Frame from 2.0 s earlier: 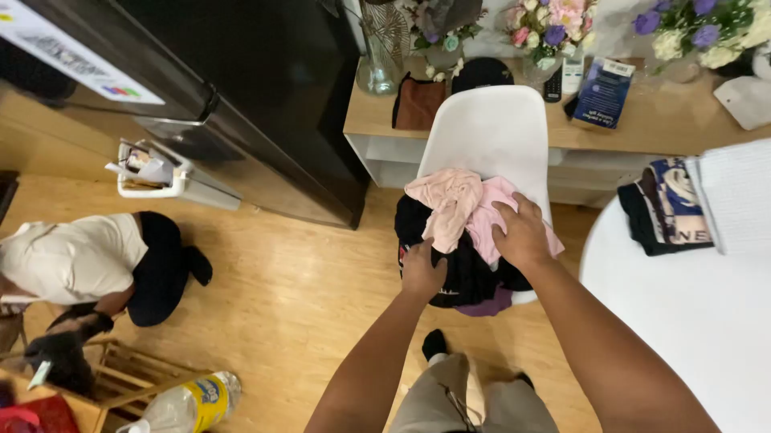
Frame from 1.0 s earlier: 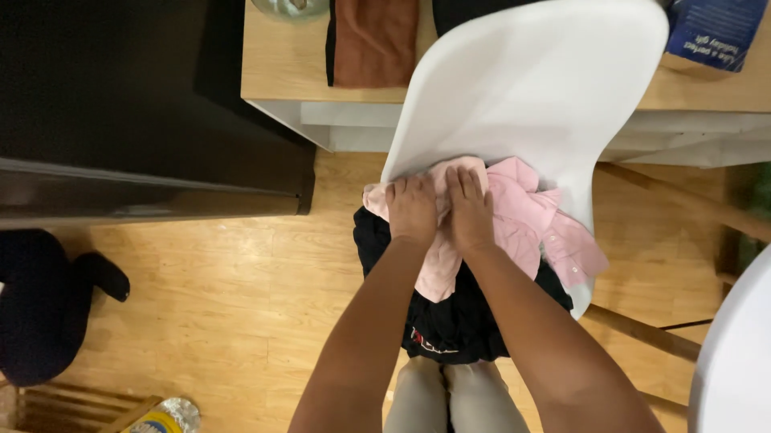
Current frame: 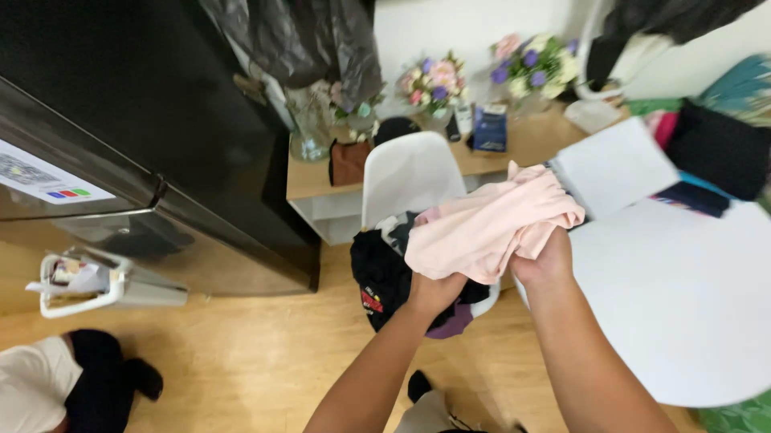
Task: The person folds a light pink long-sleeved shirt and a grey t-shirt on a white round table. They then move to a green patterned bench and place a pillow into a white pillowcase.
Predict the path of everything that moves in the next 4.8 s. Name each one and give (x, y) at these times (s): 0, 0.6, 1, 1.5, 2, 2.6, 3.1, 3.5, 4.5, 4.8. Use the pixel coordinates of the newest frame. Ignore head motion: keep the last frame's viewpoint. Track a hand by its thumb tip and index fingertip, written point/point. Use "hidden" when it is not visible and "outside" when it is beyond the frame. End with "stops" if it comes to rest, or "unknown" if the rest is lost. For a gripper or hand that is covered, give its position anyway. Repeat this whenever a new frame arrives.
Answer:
light pink long-sleeved shirt: (494, 224) outside outside outside outside outside outside (769, 272) (697, 288) (686, 293)
left hand: (477, 269)/(442, 222) (765, 194)/outside outside outside outside outside outside (688, 295)/(672, 299) (650, 286)/(609, 256) (631, 305)/(585, 273)
right hand: (545, 193)/(521, 180) outside outside outside outside outside outside (730, 156)/(723, 149) (742, 290)/(742, 261) (738, 314)/(729, 285)

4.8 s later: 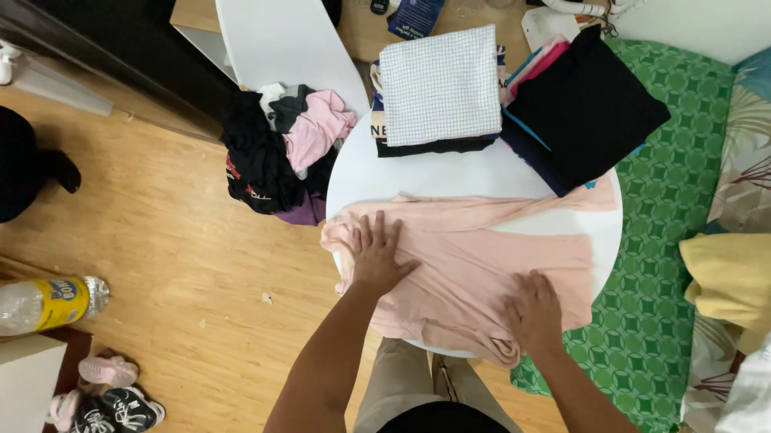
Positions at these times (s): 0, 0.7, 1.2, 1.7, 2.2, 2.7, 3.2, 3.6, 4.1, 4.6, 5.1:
light pink long-sleeved shirt: (464, 267) (463, 279) (449, 270) (466, 272) (466, 279) (459, 275) (458, 275) (461, 271) (471, 270) (491, 265) (472, 252)
left hand: (418, 262)/(395, 219) (418, 266)/(415, 246) (381, 172)/(392, 173) (370, 185)/(374, 179) (363, 200)/(369, 194) (357, 208)/(363, 205) (366, 223)/(366, 217) (494, 256)/(496, 248) (466, 244)/(464, 226) (444, 229)/(434, 200) (424, 219)/(391, 178)
right hand: (508, 301)/(518, 275) (516, 194)/(515, 186) (479, 226)/(479, 215) (588, 262)/(587, 244) (614, 261)/(616, 253) (587, 266)/(578, 257) (591, 261)/(591, 258) (609, 268)/(618, 263) (535, 254)/(554, 231) (543, 246)/(578, 220) (520, 231)/(560, 206)

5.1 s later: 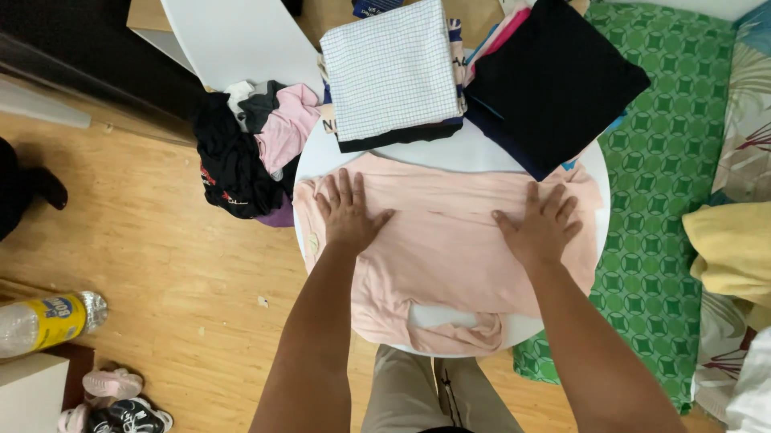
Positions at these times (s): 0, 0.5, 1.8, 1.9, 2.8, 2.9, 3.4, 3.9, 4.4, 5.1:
light pink long-sleeved shirt: (446, 241) (437, 236) (428, 229) (426, 230) (415, 227) (417, 227) (431, 228) (427, 236) (449, 226) (453, 229)
left hand: (393, 211)/(355, 173) (368, 290)/(361, 272) (330, 295)/(310, 278) (338, 300)/(325, 275) (334, 295)/(336, 282) (336, 298)/(338, 285) (340, 307)/(323, 287) (397, 312)/(397, 309) (424, 327)/(418, 308) (458, 303)/(458, 299)
right hand: (494, 214)/(534, 183) (480, 269)/(485, 248) (416, 345)/(424, 341) (408, 336)/(412, 331) (449, 340)/(456, 326) (426, 326)/(431, 315) (420, 312)/(420, 299) (409, 321)/(410, 301) (556, 294)/(547, 288) (590, 292)/(586, 283)

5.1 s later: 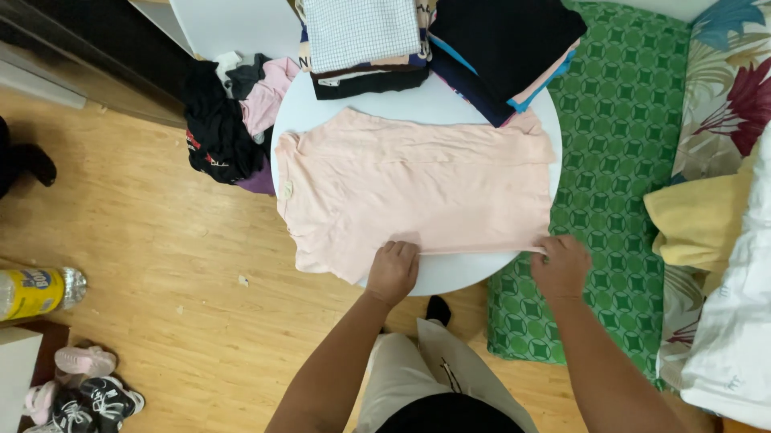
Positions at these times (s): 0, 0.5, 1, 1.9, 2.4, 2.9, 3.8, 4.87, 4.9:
light pink long-sleeved shirt: (416, 190) (415, 176) (402, 178) (390, 186) (374, 180) (385, 176) (381, 181) (415, 172) (414, 171)
left hand: (416, 257)/(416, 253) (414, 206)/(416, 203) (384, 212)/(376, 201) (294, 265)/(292, 257) (278, 214)/(285, 208) (282, 191)/(271, 179) (326, 197)/(341, 212) (325, 175)/(336, 170) (324, 175)/(337, 169)
right hand: (542, 254)/(539, 246) (550, 198)/(552, 193) (520, 191)/(535, 175) (335, 309)/(352, 301) (347, 239)/(348, 239) (349, 196)/(357, 178) (349, 244)/(356, 239) (572, 160)/(561, 143) (575, 156)/(564, 138)

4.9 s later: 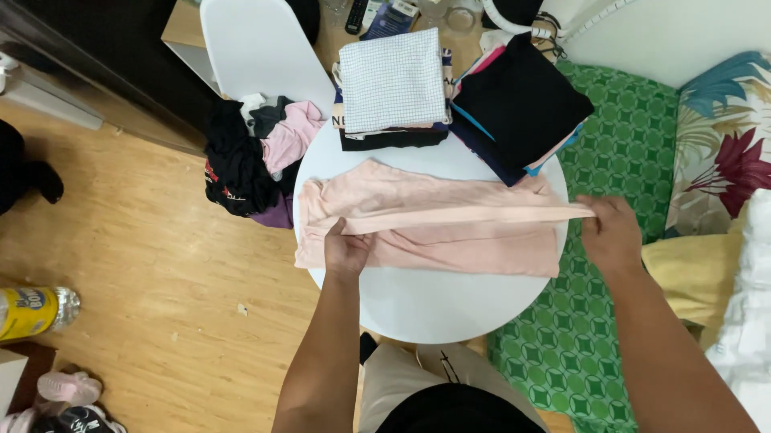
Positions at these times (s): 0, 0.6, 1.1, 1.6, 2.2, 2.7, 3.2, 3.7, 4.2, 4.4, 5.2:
left hand: (342, 219)/(354, 214) (347, 235)/(353, 239) (388, 228)/(388, 229) (355, 236)/(356, 235) (415, 242)/(419, 233) (431, 249)/(433, 242) (413, 216)/(413, 210) (410, 218)/(410, 213) (409, 218)/(409, 211) (415, 228)/(414, 220) (367, 234)/(350, 217)
right hand: (589, 220)/(578, 202) (545, 273)/(530, 266) (511, 242)/(508, 233) (516, 252)/(522, 244) (477, 267)/(482, 258) (440, 260)/(443, 239) (506, 269)/(513, 255) (498, 251)/(510, 245) (540, 236)/(535, 236) (564, 220)/(558, 222) (474, 245)/(478, 219)

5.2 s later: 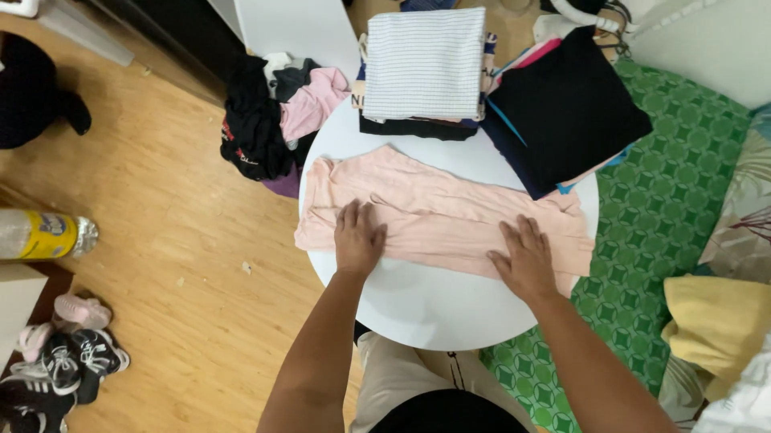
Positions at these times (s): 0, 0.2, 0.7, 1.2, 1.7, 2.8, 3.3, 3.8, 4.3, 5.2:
light pink long-sleeved shirt: (443, 220) (442, 220) (438, 222) (405, 210) (400, 209) (411, 210) (424, 215) (432, 217) (435, 220) (422, 229)
left hand: (382, 224)/(367, 204) (367, 212)/(363, 202) (350, 196)/(356, 187) (315, 165)/(316, 161) (308, 177)/(309, 173) (309, 169)/(309, 157) (324, 165)/(322, 157) (419, 244)/(422, 239) (422, 236)/(416, 236) (382, 191)/(383, 185)
right hand: (493, 253)/(502, 226) (496, 254)/(507, 227) (469, 240)/(473, 220) (350, 193)/(359, 169) (408, 198)/(403, 180) (385, 225)/(382, 204) (373, 215)/(369, 191) (489, 228)/(490, 222) (511, 240)/(514, 233) (567, 229)/(567, 223)

